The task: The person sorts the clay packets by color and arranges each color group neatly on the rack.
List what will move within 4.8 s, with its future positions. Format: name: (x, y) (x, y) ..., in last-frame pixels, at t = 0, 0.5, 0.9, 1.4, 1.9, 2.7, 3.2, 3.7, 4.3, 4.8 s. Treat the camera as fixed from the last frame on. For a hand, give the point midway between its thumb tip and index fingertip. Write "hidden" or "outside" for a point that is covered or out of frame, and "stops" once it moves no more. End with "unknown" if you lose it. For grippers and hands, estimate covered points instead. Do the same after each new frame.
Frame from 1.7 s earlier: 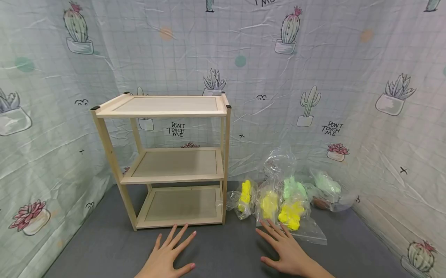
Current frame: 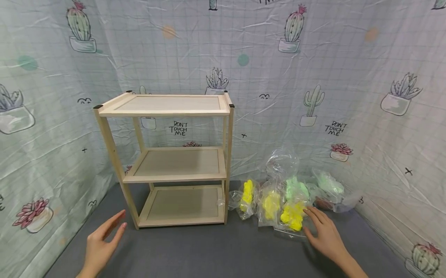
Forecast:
yellow clay packet: (293, 215) (293, 215) (293, 215) (292, 215) (291, 216) (291, 216) (294, 217) (302, 213) (300, 192) (294, 170)
left hand: (121, 219) (104, 197) (118, 191) (121, 192) (123, 192) stops
right hand: (302, 220) (303, 210) (294, 212) (287, 215) (284, 217) (285, 219) (289, 220) (298, 215) (295, 195) (290, 173)

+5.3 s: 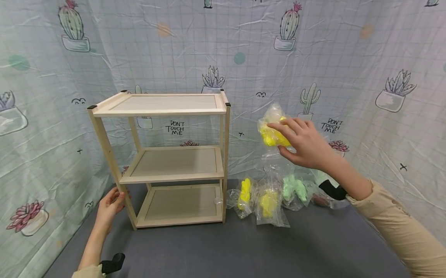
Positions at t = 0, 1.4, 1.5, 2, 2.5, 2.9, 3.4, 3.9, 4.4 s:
yellow clay packet: (275, 132) (199, 93) (198, 97) (200, 99) (201, 100) (198, 101) (180, 100) (153, 100) (129, 100)
right hand: (273, 136) (202, 93) (201, 93) (201, 102) (198, 110) (195, 111) (176, 112) (149, 109) (126, 108)

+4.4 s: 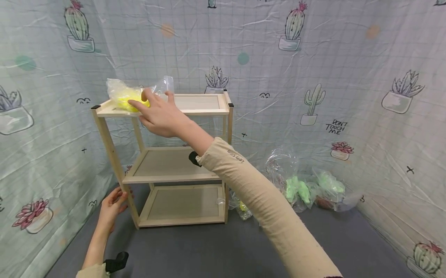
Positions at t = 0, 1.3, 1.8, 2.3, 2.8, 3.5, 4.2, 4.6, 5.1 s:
right hand: (130, 108) (170, 123) (198, 141) (230, 160) (255, 180) (269, 206) (268, 214) (266, 213) (265, 211)

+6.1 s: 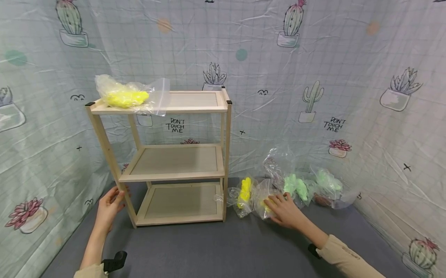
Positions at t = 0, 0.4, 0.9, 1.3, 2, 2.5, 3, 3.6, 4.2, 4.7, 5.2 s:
yellow clay packet: (268, 202) (268, 203) (267, 204) (266, 203) (268, 183) (270, 163) (262, 123) (231, 93) (202, 97) stops
right hand: (265, 209) (267, 210) (268, 214) (267, 210) (271, 187) (274, 165) (270, 126) (238, 96) (206, 100) (209, 114) (207, 114)

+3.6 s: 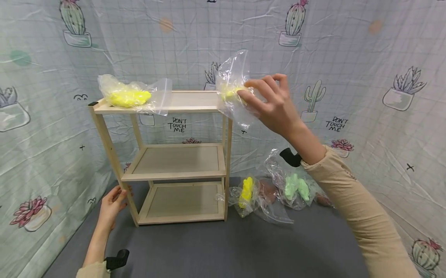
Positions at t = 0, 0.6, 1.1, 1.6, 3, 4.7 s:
yellow clay packet: (233, 93) (204, 96) (206, 100) (204, 99) (165, 98) (166, 99)
right hand: (240, 95) (208, 100) (211, 113) (209, 114) (165, 110) (231, 144)

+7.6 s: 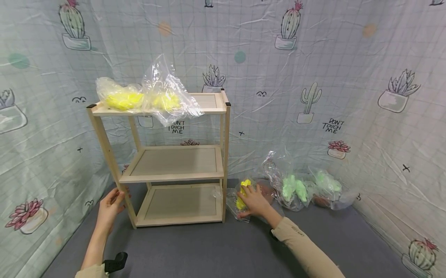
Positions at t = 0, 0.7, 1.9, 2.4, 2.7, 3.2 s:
yellow clay packet: (243, 195) (244, 195) (244, 195) (247, 194) (249, 191) (255, 176)
right hand: (236, 206) (236, 208) (238, 205) (241, 202) (244, 199) (250, 185)

